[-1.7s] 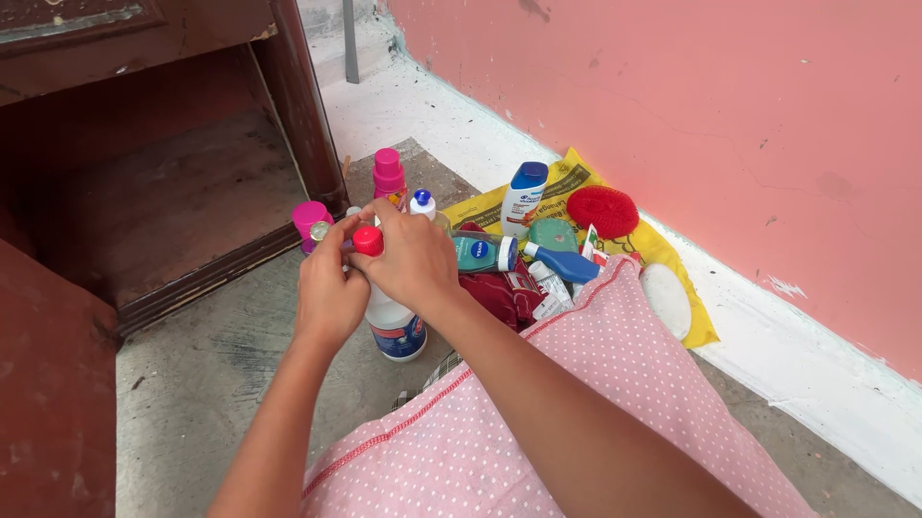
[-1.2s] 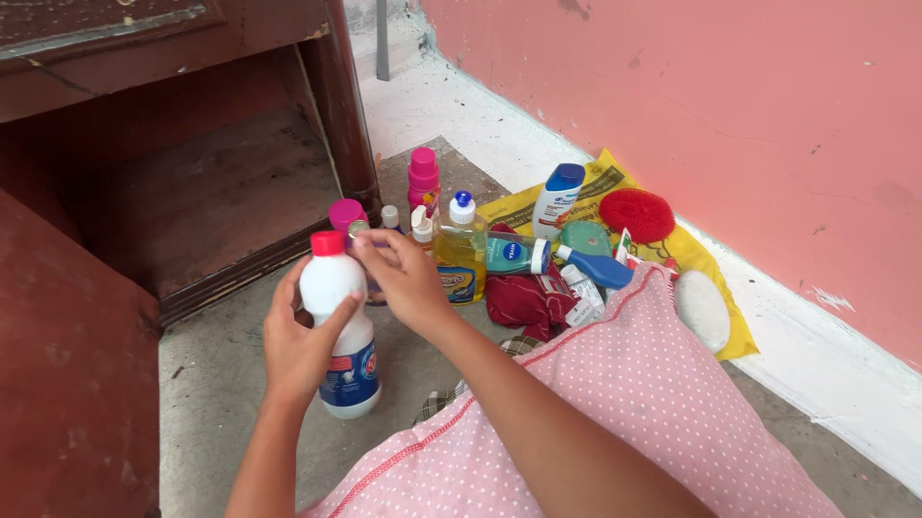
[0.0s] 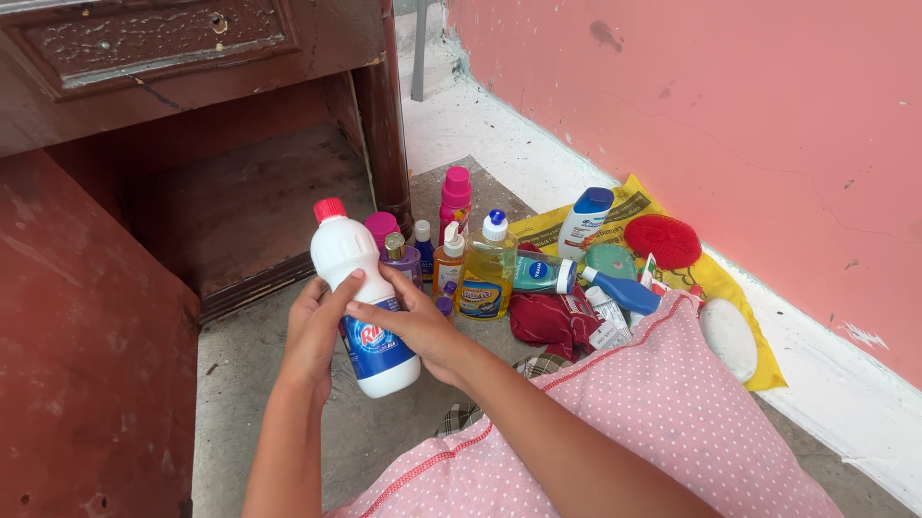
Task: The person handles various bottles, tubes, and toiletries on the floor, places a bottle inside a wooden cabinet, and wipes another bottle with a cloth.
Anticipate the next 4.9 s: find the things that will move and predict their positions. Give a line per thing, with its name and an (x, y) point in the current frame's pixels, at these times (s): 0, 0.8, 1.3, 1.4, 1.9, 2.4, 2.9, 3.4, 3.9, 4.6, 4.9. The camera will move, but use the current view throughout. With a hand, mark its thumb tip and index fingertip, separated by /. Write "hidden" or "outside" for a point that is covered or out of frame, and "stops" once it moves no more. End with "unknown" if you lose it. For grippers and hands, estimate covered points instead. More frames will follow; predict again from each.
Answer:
white bleach bottle with red cap: (363, 299) (398, 235) (421, 199) (429, 189) (513, 116) (494, 148) (502, 179) (504, 185) (527, 181) (521, 176) (521, 176)
left hand: (356, 275)/(355, 275) (372, 249)/(374, 235) (478, 250)/(411, 205) (493, 239)/(422, 189) (527, 157)/(512, 99) (488, 146)/(479, 119) (501, 198)/(495, 165) (493, 181)/(490, 153) (467, 221)/(478, 193) (544, 285)/(563, 242) (542, 289)/(563, 247)
right hand: (353, 308)/(373, 267) (387, 260)/(408, 233) (471, 194)/(458, 180) (486, 188)/(473, 173) (529, 119)/(548, 107) (496, 171)/(522, 133) (502, 189)/(527, 161) (510, 203)/(543, 172) (533, 205)/(552, 182) (549, 305)/(564, 258) (543, 274)/(563, 248)

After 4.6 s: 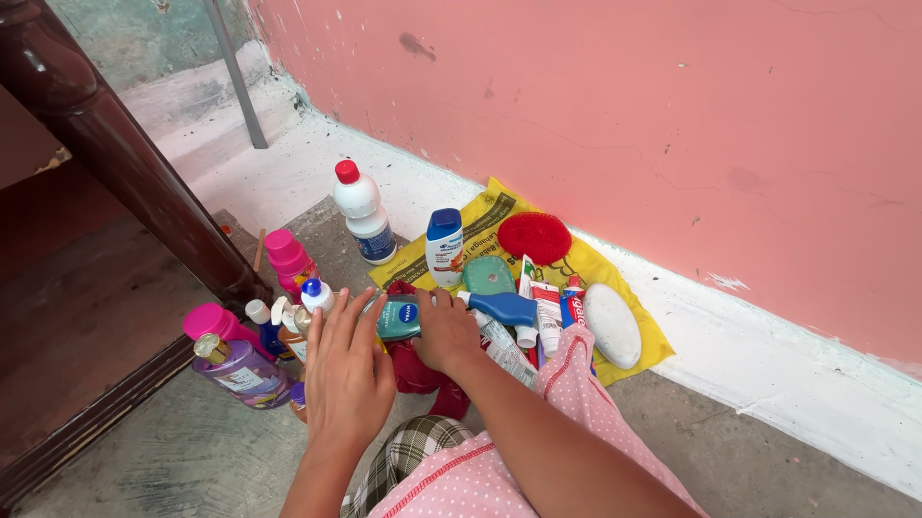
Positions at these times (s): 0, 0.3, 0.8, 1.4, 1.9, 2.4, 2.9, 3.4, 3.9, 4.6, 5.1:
teal Nivea shower gel bottle: (396, 317) (384, 307) (392, 276) (164, 331) (118, 365) (109, 432) (108, 445) (117, 478) (90, 428) (82, 462) (62, 467)
left hand: (372, 352)/(379, 298) (370, 356)/(378, 305) (344, 323)/(332, 281) (112, 350)/(98, 318) (22, 396)/(51, 363) (19, 396)/outside outside outside outside outside outside
right hand: (417, 347)/(421, 292) (396, 321)/(415, 283) (391, 201)/(408, 182) (136, 266)/(155, 273) (95, 398)/(115, 363) (143, 483)/(124, 398) (160, 473)/(160, 393) (125, 441)/(130, 417) (70, 453)/(82, 361) (95, 493)/(60, 425) (94, 474)/(55, 419)

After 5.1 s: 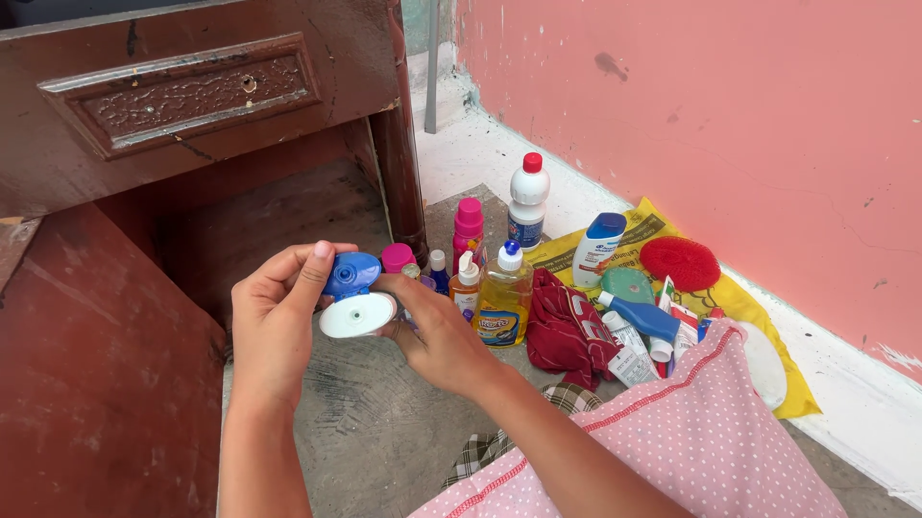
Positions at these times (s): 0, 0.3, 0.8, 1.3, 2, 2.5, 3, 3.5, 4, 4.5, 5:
teal Nivea shower gel bottle: (360, 317) (360, 346) (380, 356) (358, 328) (362, 284) (458, 221) (490, 173) (486, 199) (489, 208) (482, 220) (482, 220)
left hand: (324, 245)/(350, 248) (305, 255)/(321, 240) (355, 285)/(343, 264) (308, 301)/(313, 304) (358, 251)/(281, 219) (506, 258)/(471, 229) (537, 198)/(507, 178) (526, 201)/(520, 208) (522, 212)/(516, 184) (507, 239)/(495, 198) (576, 292)/(560, 242)
right hand: (376, 329)/(370, 281) (357, 328)/(369, 280) (368, 305)/(363, 307) (383, 276)/(343, 299) (406, 272)/(382, 251) (516, 214)/(507, 208) (540, 175)/(554, 175) (518, 203)/(536, 199) (518, 220)/(528, 206) (559, 226)/(551, 211) (584, 276)/(575, 254)

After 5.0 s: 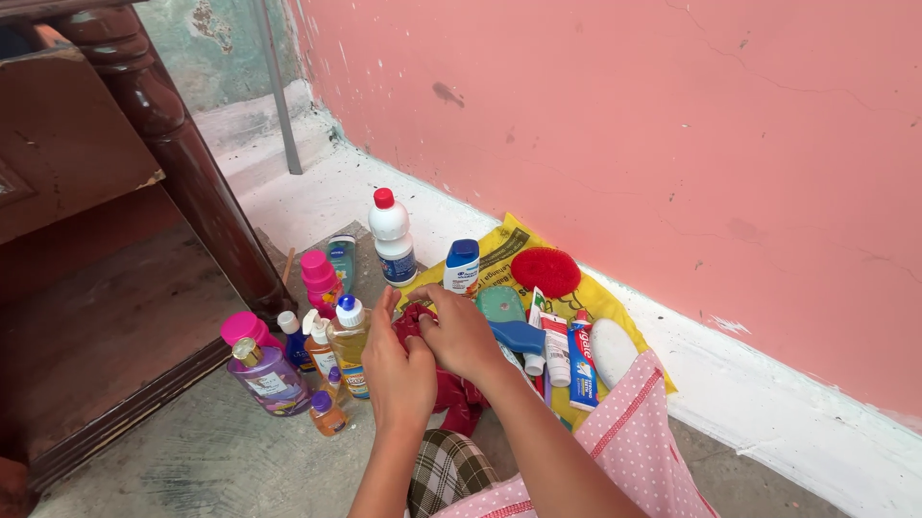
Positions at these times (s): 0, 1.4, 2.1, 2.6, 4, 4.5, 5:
small blue bottle with white cap: (519, 337) (445, 284) (312, 344) (312, 314) (400, 280) (410, 277) (363, 275)
left hand: (408, 338)/(386, 289) (440, 312)/(425, 291) (257, 314)/(257, 279) (263, 315)/(243, 287) (389, 325)/(383, 293) (430, 299)/(418, 278) (408, 286)/(391, 272)
right hand: (422, 316)/(413, 294) (464, 276)/(445, 279) (351, 375)/(319, 314) (301, 355)/(305, 313) (399, 285)/(418, 276) (421, 274)/(424, 276) (399, 262)/(397, 270)

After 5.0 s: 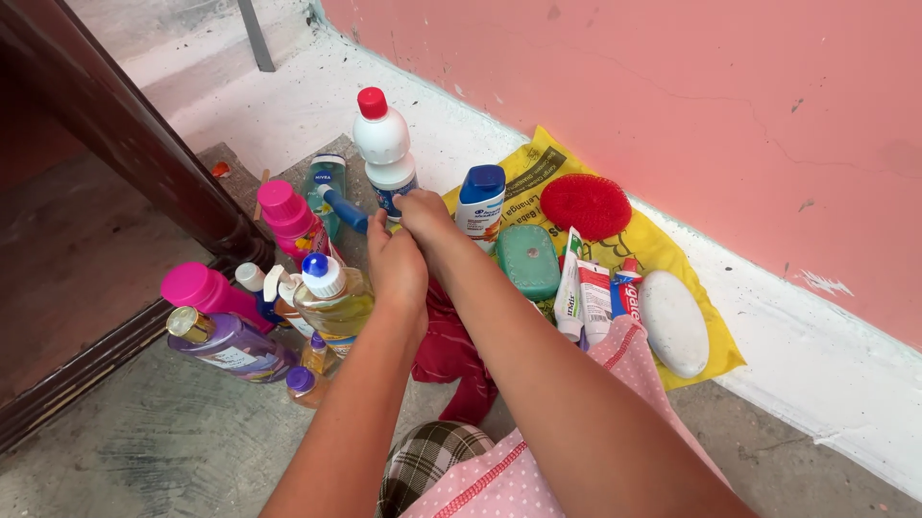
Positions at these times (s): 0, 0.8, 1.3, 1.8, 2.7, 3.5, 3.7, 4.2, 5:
small blue bottle with white cap: (347, 210) (369, 231) stops
white tube with small print: (531, 324) (531, 324) (531, 324) (531, 324) (511, 288) (499, 284) (503, 281) (495, 283) (513, 250)
left hand: (403, 233)/(380, 211) (440, 286)/(427, 238) (463, 347)/(453, 266) (493, 348)/(487, 286) (498, 317)/(499, 294) (481, 324)/(481, 289) (486, 329)/(480, 285) (480, 340)/(484, 303) (546, 297)/(547, 253)
right hand: (393, 194)/(391, 203) (425, 226)/(418, 215) (469, 305)/(467, 270) (562, 326)/(546, 290) (543, 257)/(538, 249) (510, 283)/(501, 269) (524, 284)/(530, 249) (510, 327)/(533, 282) (572, 307)/(596, 271)

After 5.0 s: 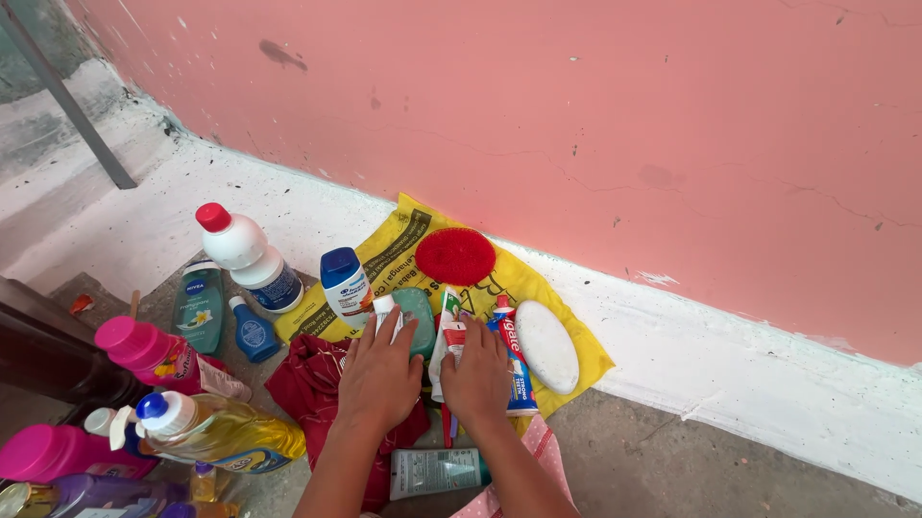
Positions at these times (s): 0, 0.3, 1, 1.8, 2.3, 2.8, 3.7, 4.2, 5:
white tube with small print: (386, 317) (372, 337) (372, 360) (372, 369) stops
left hand: (418, 359)/(413, 315) (403, 383)/(403, 342) (380, 394)/(367, 355) (190, 508)/(185, 430) outside outside outside outside outside/(206, 480)
right hand: (450, 359)/(466, 318) (468, 360)/(484, 310) (397, 368)/(410, 320) (204, 455)/(188, 381) outside outside outside outside/(173, 511) outside/(242, 509)

